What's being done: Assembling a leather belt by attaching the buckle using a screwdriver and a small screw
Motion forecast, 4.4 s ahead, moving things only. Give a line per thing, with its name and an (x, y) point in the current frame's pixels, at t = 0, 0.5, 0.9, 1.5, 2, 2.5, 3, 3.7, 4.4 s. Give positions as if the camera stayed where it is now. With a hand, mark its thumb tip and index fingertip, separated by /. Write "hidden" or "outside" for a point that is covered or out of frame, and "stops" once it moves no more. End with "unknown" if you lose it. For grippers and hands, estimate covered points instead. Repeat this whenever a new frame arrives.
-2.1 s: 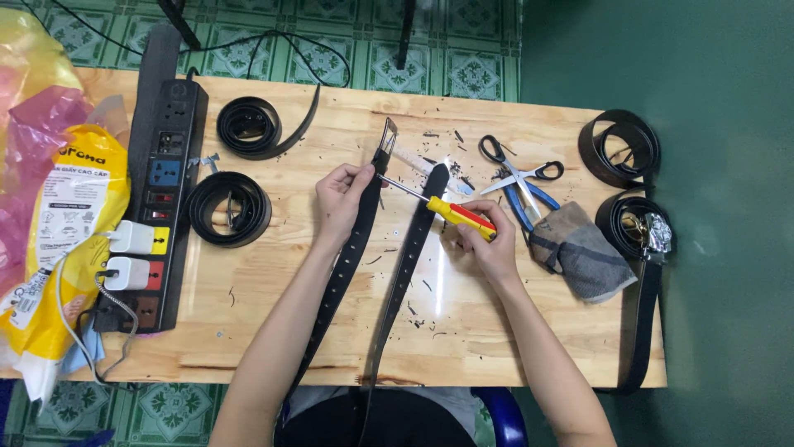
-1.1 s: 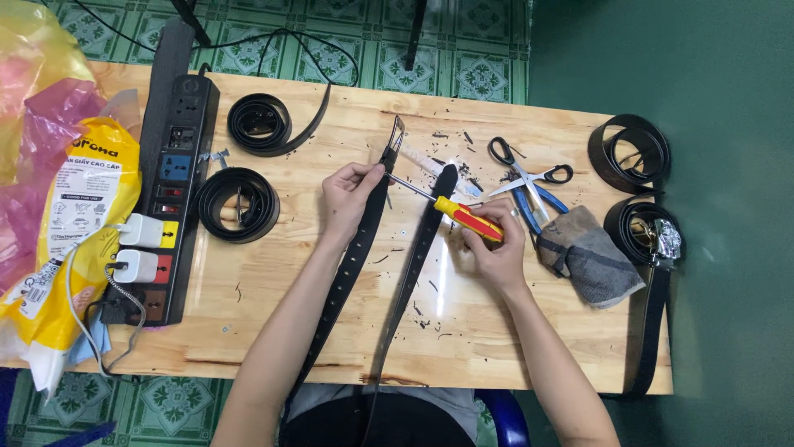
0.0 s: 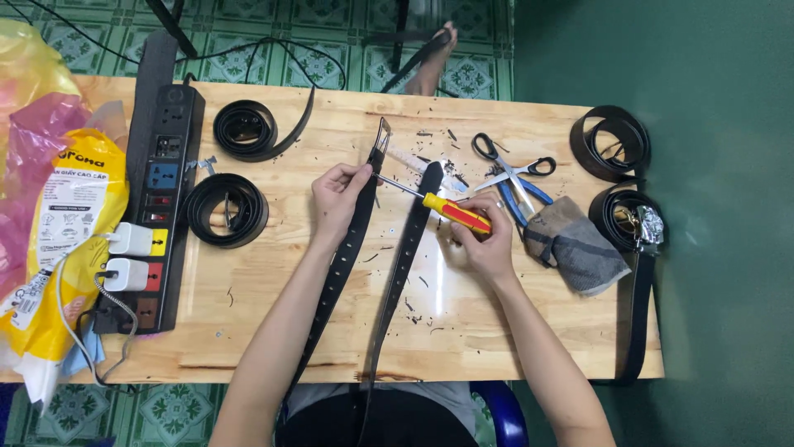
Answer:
yellow and red screwdriver: (435, 202) (433, 202) (437, 203) (434, 200) (435, 200) (435, 201) (433, 200) (431, 202) (416, 215)
right hand: (452, 222)/(462, 205) (450, 220)/(459, 202) (459, 214)/(470, 198) (454, 219)/(461, 202) (455, 217)/(463, 204) (457, 216)/(465, 204) (451, 222)/(460, 208) (447, 225)/(455, 211) (431, 235)/(439, 219)

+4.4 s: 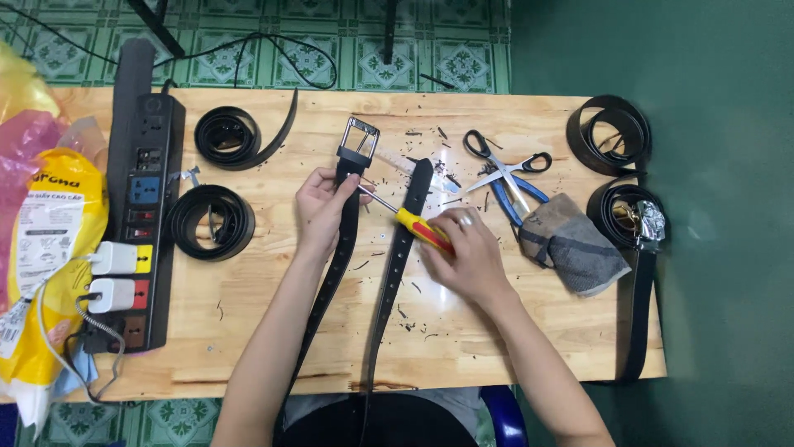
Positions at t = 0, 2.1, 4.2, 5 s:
black perforated belt with silver buckle: (345, 245) (358, 241) (348, 262) (350, 270)
yellow and red screwdriver: (407, 219) (423, 223) stops
long plain black leather strap: hidden hidden (775, 102) (554, 317)
left hand: (358, 175)/(349, 177) (370, 176)/(356, 172) (367, 197)/(371, 186) (374, 200)/(372, 183)

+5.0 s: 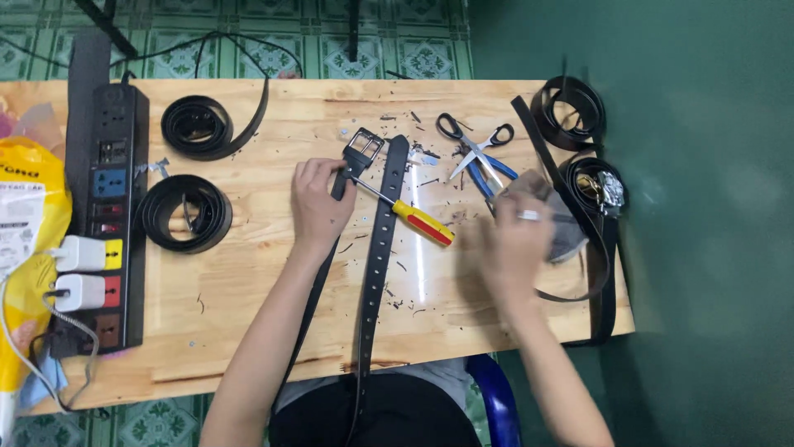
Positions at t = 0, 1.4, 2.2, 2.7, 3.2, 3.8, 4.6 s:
black perforated belt with silver buckle: (329, 257) (325, 252) (322, 237) (325, 223) (315, 219) (316, 222) (315, 227)
yellow and red screwdriver: (403, 210) (401, 205) (401, 201) (403, 200) (406, 183) (410, 183) (400, 169)
left hand: (350, 185)/(346, 167) (334, 166)/(341, 158) (338, 162)/(338, 155) (343, 155)/(339, 149) (336, 153)/(332, 146) (338, 150)/(334, 146) (326, 146)/(322, 148)
right hand: (484, 220)/(492, 204) (400, 219)/(403, 202) (400, 212)/(406, 196) (404, 209)/(407, 193) (424, 192)/(433, 183) (446, 187)/(445, 177) (446, 159)/(441, 152)

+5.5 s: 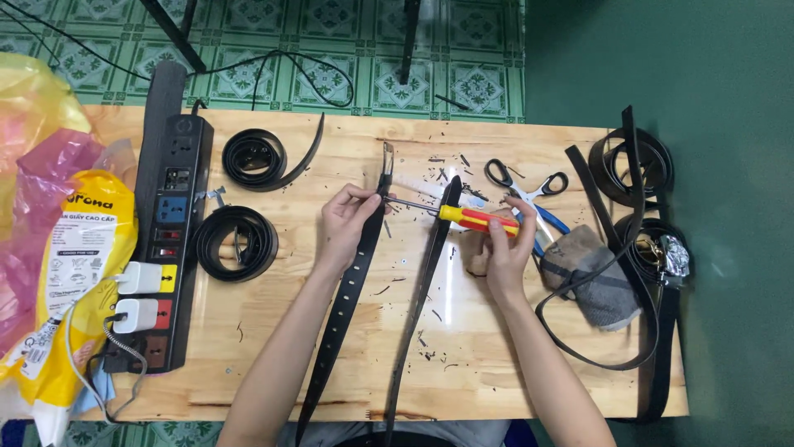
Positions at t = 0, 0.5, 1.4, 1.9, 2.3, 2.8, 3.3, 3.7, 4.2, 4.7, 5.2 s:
right hand: (494, 218)/(507, 198) (507, 220)/(493, 203) (490, 226)/(491, 213) (496, 219)/(494, 210) (487, 222)/(496, 207) (493, 219)/(488, 216) (489, 222)/(492, 210) (491, 222)/(493, 212) (486, 231)/(495, 212) stops

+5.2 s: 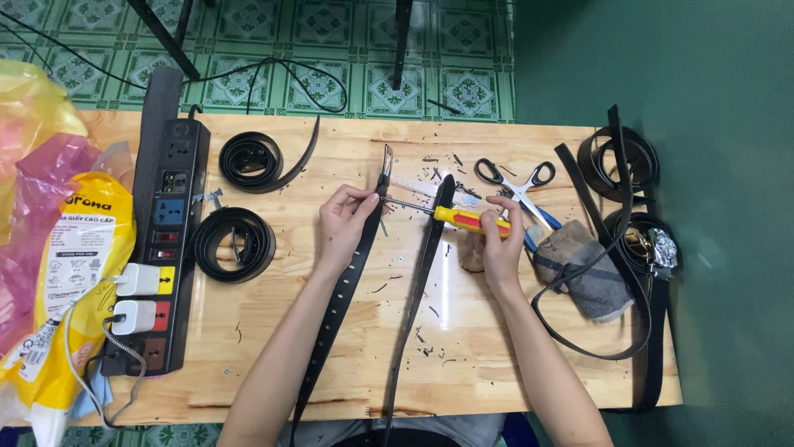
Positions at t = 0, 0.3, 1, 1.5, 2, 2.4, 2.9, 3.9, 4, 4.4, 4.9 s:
right hand: (489, 212)/(491, 199) (489, 212)/(488, 201) (491, 211)/(489, 202) (481, 222)/(489, 201) (486, 212)/(485, 204) (482, 219)/(495, 201) (484, 214)/(487, 200) (481, 218)/(482, 202) (480, 219)/(481, 203) (480, 226)/(487, 202) (488, 216)/(486, 204)

